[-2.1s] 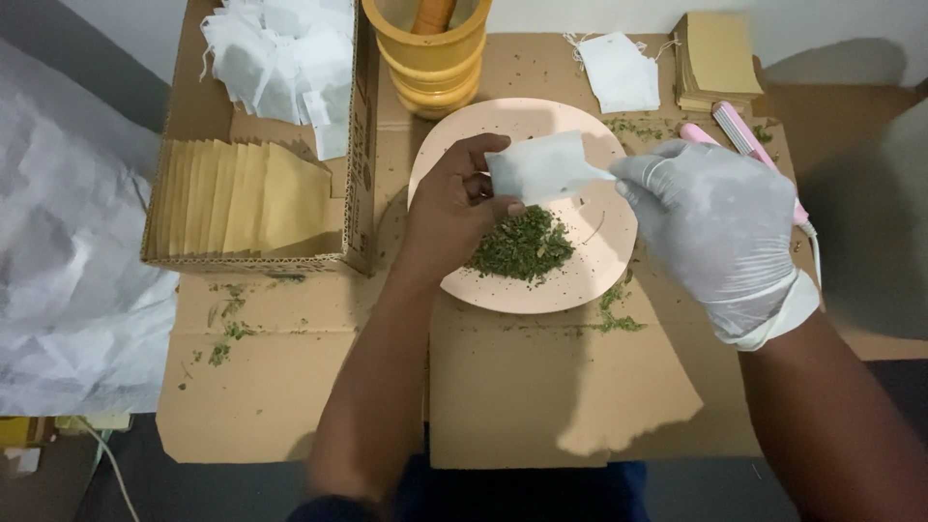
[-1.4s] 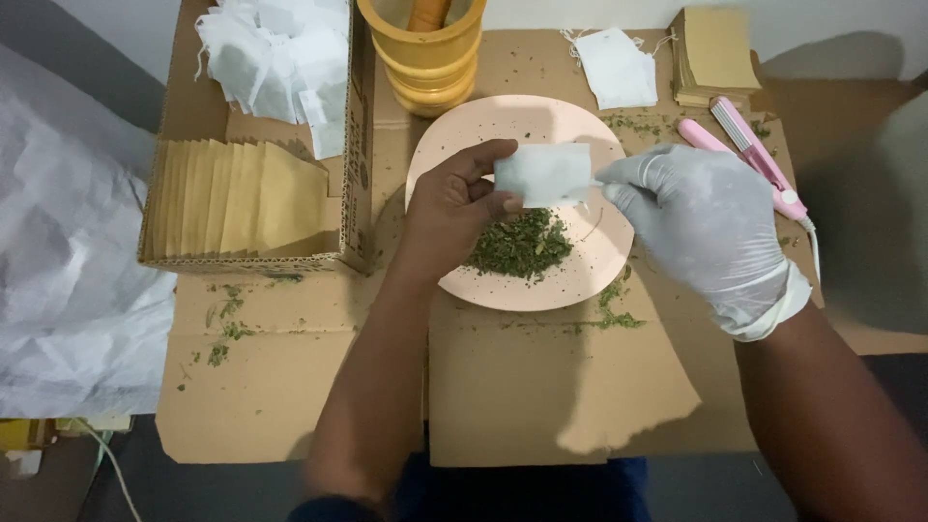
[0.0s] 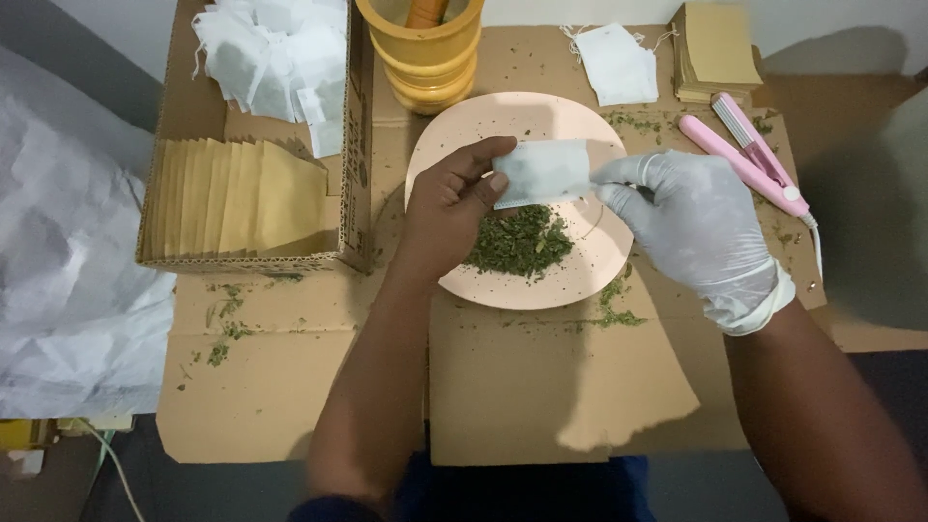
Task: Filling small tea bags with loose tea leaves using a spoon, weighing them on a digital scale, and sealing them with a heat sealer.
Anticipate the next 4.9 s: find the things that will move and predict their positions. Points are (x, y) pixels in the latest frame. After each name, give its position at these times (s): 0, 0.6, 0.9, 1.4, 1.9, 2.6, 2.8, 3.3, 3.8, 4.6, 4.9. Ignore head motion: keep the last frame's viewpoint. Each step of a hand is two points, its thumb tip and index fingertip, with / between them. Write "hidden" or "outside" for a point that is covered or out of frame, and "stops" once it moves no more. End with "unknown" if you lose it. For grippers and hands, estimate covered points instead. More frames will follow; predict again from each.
white tea bag: (541, 173) (534, 169) (524, 161) (481, 126) (474, 139) (529, 159) (530, 166) (542, 174) (533, 187) (525, 184) (520, 182)
white plastic spoon: (592, 186) (592, 179) (601, 171) (613, 171) (568, 197) hidden hidden hidden hidden (591, 210) (591, 210)
left hand: (501, 178)/(510, 145) (495, 174)/(504, 143) (486, 166)/(495, 139) (455, 156)/(434, 111) (456, 143)/(459, 135) (494, 153)/(507, 146) (512, 166)/(521, 161) (534, 177)/(536, 162) (515, 177)/(516, 165) (516, 171)/(513, 194) (522, 178)/(516, 175)
right hand: (604, 188)/(598, 172) (613, 185)/(604, 170) (638, 183)/(625, 168) (644, 183)/(637, 172) (593, 212)/(591, 202) (565, 174)/(564, 163) (566, 171)/(561, 161) (567, 169)/(557, 162) (563, 188)/(558, 182) (742, 221)/(735, 199) (748, 221)/(740, 203)

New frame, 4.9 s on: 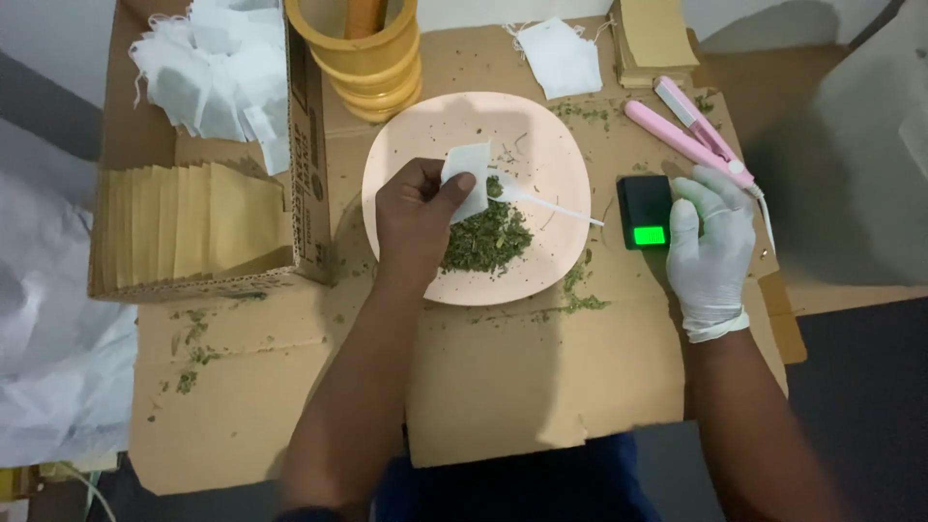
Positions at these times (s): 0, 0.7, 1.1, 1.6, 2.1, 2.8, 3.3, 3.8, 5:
left hand: (466, 177)/(461, 175) (452, 167)/(431, 203) (454, 172)/(455, 161) (457, 172)/(458, 162) (483, 189)/(456, 187) (448, 163)/(447, 196) (448, 171)/(453, 154) (439, 165)/(449, 154) (439, 164)/(433, 158)
right hand: (687, 197)/(678, 180) (681, 199)/(674, 182) (682, 200)/(672, 184) (678, 199)/(672, 183) (680, 200)/(670, 184) (678, 201)/(671, 183) (671, 201)/(658, 185) (678, 197)/(646, 192) (678, 191)/(646, 190)

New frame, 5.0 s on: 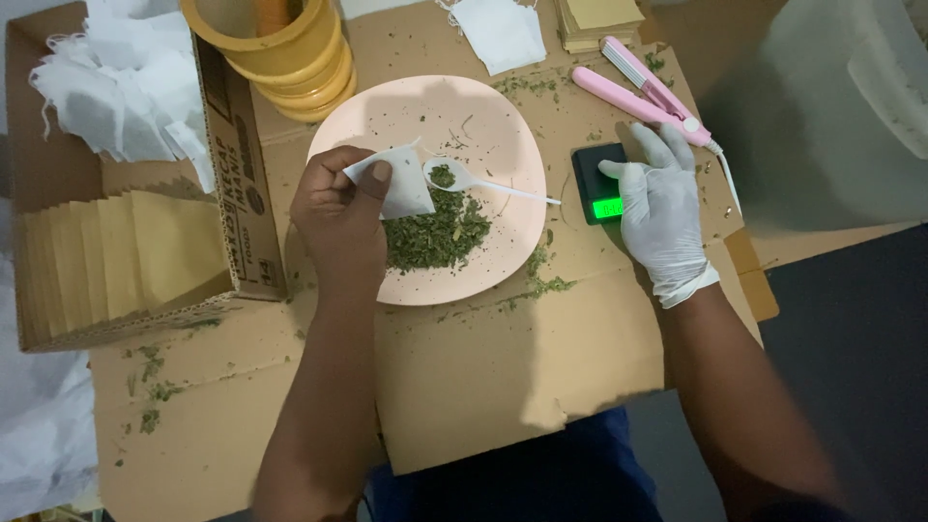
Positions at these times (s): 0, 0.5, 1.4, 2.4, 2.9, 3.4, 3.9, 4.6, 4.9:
white tea bag: (396, 181) (396, 181) (409, 188) (523, 154) (636, 143) (617, 152) (612, 155) (499, 202) (480, 209)
left hand: (374, 163)/(367, 158) (372, 163)/(364, 157) (384, 171)/(379, 169) (440, 188)/(424, 157) (420, 180)/(415, 156) (423, 182)/(418, 161) (420, 184)/(416, 160) (478, 218)/(469, 188) (456, 206)/(454, 207)
right hand: (632, 160)/(601, 161) (634, 161)/(600, 163) (468, 224)/(485, 164) (530, 179)/(555, 131) (641, 164)/(666, 106) (631, 172)/(652, 120) (630, 181)/(652, 124) (535, 240)/(560, 167) (567, 177)/(588, 125)

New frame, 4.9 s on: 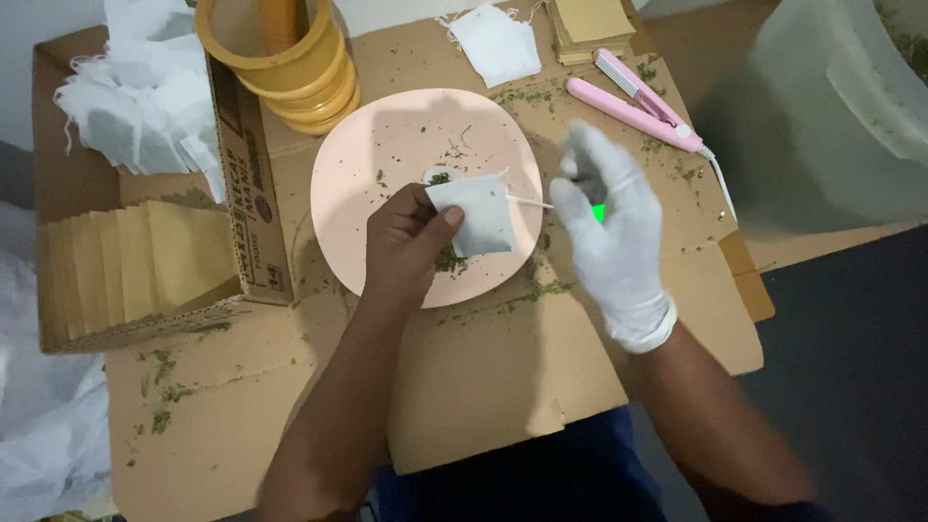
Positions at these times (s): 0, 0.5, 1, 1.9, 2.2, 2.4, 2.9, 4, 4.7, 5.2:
white tea bag: (476, 215) (465, 212) (471, 216) (470, 209) (473, 211) (471, 211) (470, 212) (470, 210) (458, 226) (456, 218)
left hand: (452, 211)/(451, 213) (442, 202)/(443, 210) (461, 210)/(459, 211) (449, 206)/(450, 211) (456, 206)/(454, 211) (448, 202)/(448, 206) (463, 219)/(458, 204) (472, 213)/(459, 195) (464, 205)/(457, 188) (446, 197)/(453, 197)
right hand: (555, 182)/(574, 132) (510, 187)/(518, 137) (483, 195)/(510, 135) (587, 174)/(588, 135) (518, 195)/(531, 140) (508, 201)/(523, 144) (482, 205)/(500, 147) (501, 214)/(502, 174) (477, 226)/(465, 198) (634, 190)/(632, 156)

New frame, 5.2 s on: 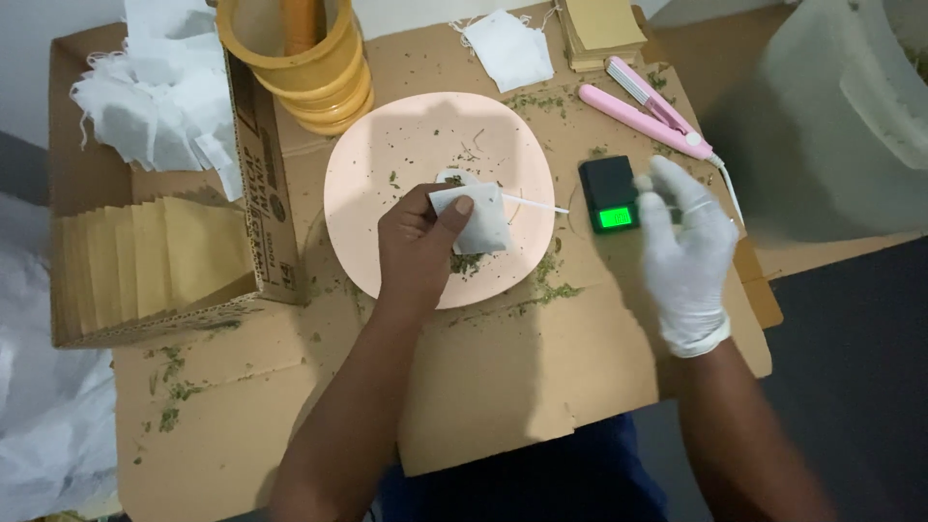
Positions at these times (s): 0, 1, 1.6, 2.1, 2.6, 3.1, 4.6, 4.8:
white tea bag: (474, 218) (472, 216) (478, 219) (493, 219) (595, 177) (616, 168) stops
right hand: (651, 194)/(651, 160) (664, 218)/(640, 207) (509, 236)/(516, 192) (528, 224)/(538, 180) (622, 182)/(641, 142) (638, 164)/(654, 129) (693, 161)/(692, 136) (693, 161)/(692, 136)

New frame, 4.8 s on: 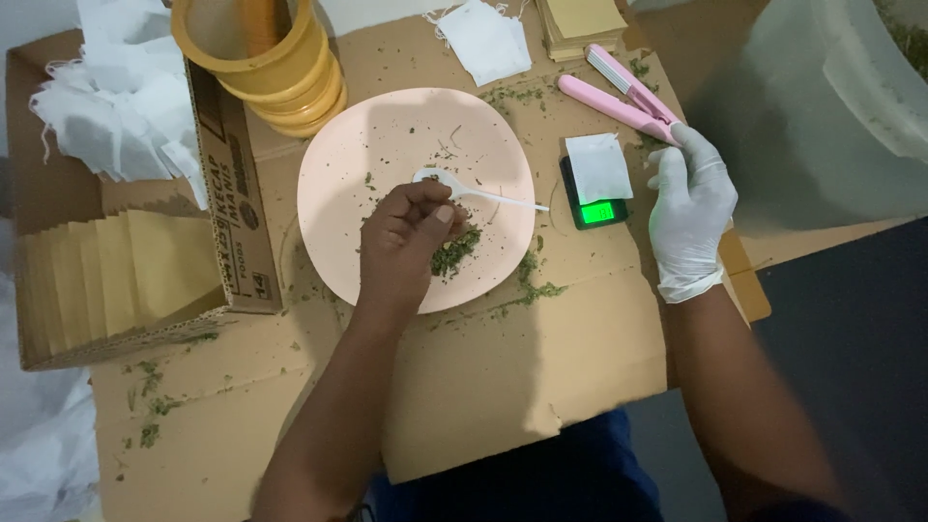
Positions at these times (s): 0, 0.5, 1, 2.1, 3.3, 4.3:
white tea bag: (599, 168) (599, 168) (599, 168) (596, 169) (467, 200) (456, 195)
right hand: (675, 153)/(673, 127) (674, 153)/(672, 126) (672, 151)/(671, 126) (621, 167)/(635, 137) (526, 208)/(533, 168) (620, 174)/(590, 171)

